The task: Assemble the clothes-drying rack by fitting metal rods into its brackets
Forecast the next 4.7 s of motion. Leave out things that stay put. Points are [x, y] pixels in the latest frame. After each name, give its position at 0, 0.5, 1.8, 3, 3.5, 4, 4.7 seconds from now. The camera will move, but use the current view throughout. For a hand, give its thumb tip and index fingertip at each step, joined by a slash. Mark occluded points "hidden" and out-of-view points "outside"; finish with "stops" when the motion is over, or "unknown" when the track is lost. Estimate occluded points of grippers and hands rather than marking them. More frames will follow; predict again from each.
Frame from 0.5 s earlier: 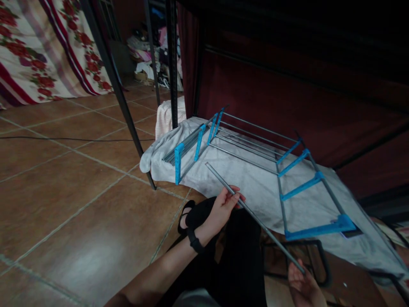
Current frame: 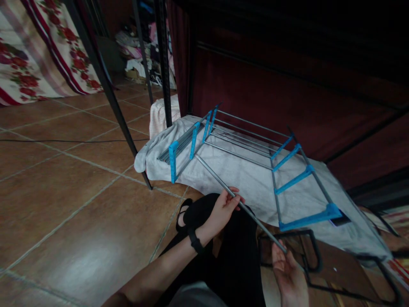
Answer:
grey metal rod: [241, 203] [225, 188] [276, 215] [234, 219] [222, 211] [235, 219] [250, 227]
left hand: [241, 196]/[238, 193] [248, 204]/[243, 193] [249, 216]/[255, 213] [206, 207]/[211, 206] [182, 198]/[185, 197] [182, 198]/[179, 196] [189, 191]/[186, 190]
right hand: [283, 250]/[284, 246] [270, 241]/[269, 233] [281, 243]/[277, 234] [292, 244]/[291, 242] [296, 234]/[294, 235] [313, 245]/[314, 247] [311, 254]/[312, 255]

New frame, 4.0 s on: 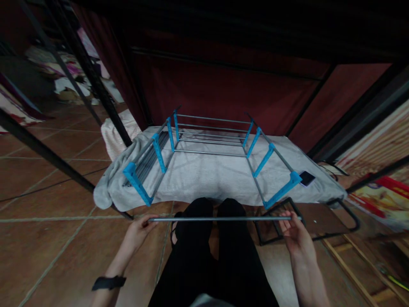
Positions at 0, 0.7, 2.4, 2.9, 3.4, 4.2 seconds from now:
grey metal rod: [220, 219] [237, 221] [198, 205] [196, 205] [195, 207] [206, 197]
left hand: [161, 221]/[159, 219] [164, 212]/[162, 211] unknown
right hand: [291, 214]/[292, 215] [293, 221]/[294, 221] [239, 179]/[238, 181] [242, 180]/[240, 180] [246, 181]/[245, 183] [253, 185]/[254, 186]

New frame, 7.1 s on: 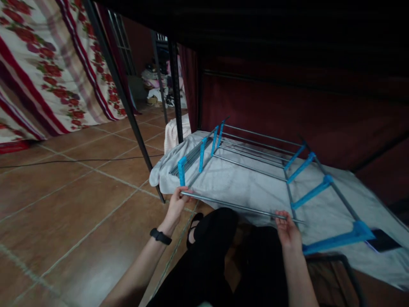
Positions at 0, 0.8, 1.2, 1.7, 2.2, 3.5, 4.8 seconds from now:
grey metal rod: [236, 206] [231, 200] [231, 198] [245, 197] [250, 184] [241, 167] [236, 161]
left hand: [191, 196]/[189, 189] [206, 196]/[207, 193] [221, 197]/[221, 195] [230, 188]/[228, 189] [236, 171]/[234, 174] [224, 164]/[225, 161] [250, 162]/[250, 163]
right hand: [285, 214]/[287, 215] [283, 209]/[284, 212] [280, 207]/[283, 211] [280, 208]/[281, 209] [277, 200]/[279, 199] [280, 177]/[281, 178] [267, 178]/[269, 177]

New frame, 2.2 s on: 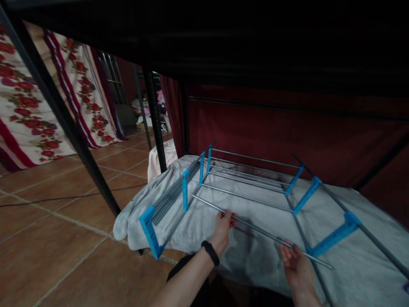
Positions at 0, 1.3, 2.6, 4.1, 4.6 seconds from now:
grey metal rod: [251, 225] [237, 199] [230, 192] [226, 188] [217, 179]
left hand: [232, 209]/[230, 213] [216, 196]/[217, 193] [247, 195]/[248, 195] [214, 175]/[215, 172] [230, 181]/[229, 179]
right hand: [290, 245]/[292, 245] [286, 209]/[288, 210] [270, 211]/[273, 210] [279, 217]/[283, 216] [269, 213]/[274, 214]

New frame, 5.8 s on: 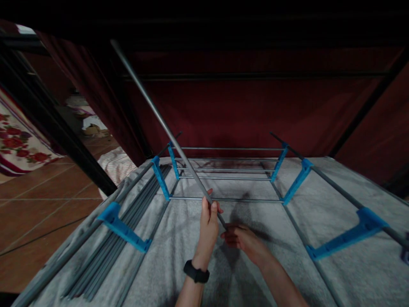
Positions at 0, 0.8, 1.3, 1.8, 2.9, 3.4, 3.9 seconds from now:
grey metal rod: [189, 165] [215, 158] [236, 171] [231, 190] [231, 206] [244, 207] [243, 208]
left hand: [214, 202]/[212, 192] [215, 203]/[212, 195] [218, 205]/[216, 201] [208, 207]/[207, 206] [198, 213]/[202, 210] [185, 213]/[188, 208] [183, 208]/[177, 202]
right hand: [228, 229]/[226, 227] [236, 219]/[234, 216] [246, 210]/[244, 208] [260, 201]/[259, 198] [279, 200]/[282, 200] [289, 208]/[289, 206] [287, 208]/[286, 206]

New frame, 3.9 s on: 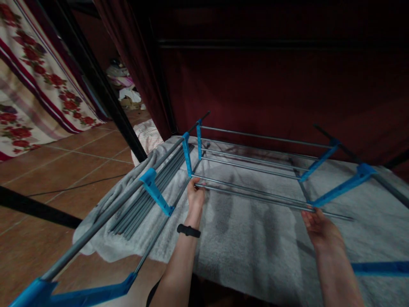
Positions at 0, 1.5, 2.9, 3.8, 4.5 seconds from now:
grey metal rod: [265, 200] [256, 198] [243, 196] [234, 194] [236, 195]
left hand: [204, 186]/[200, 180] [205, 185]/[200, 183] [206, 188]/[204, 184] [206, 187]/[206, 183] [216, 189]/[215, 187]
right hand: [315, 212]/[315, 209] [305, 211]/[306, 209] [305, 211]/[309, 209] [302, 211]/[306, 209] [309, 214]/[311, 212]

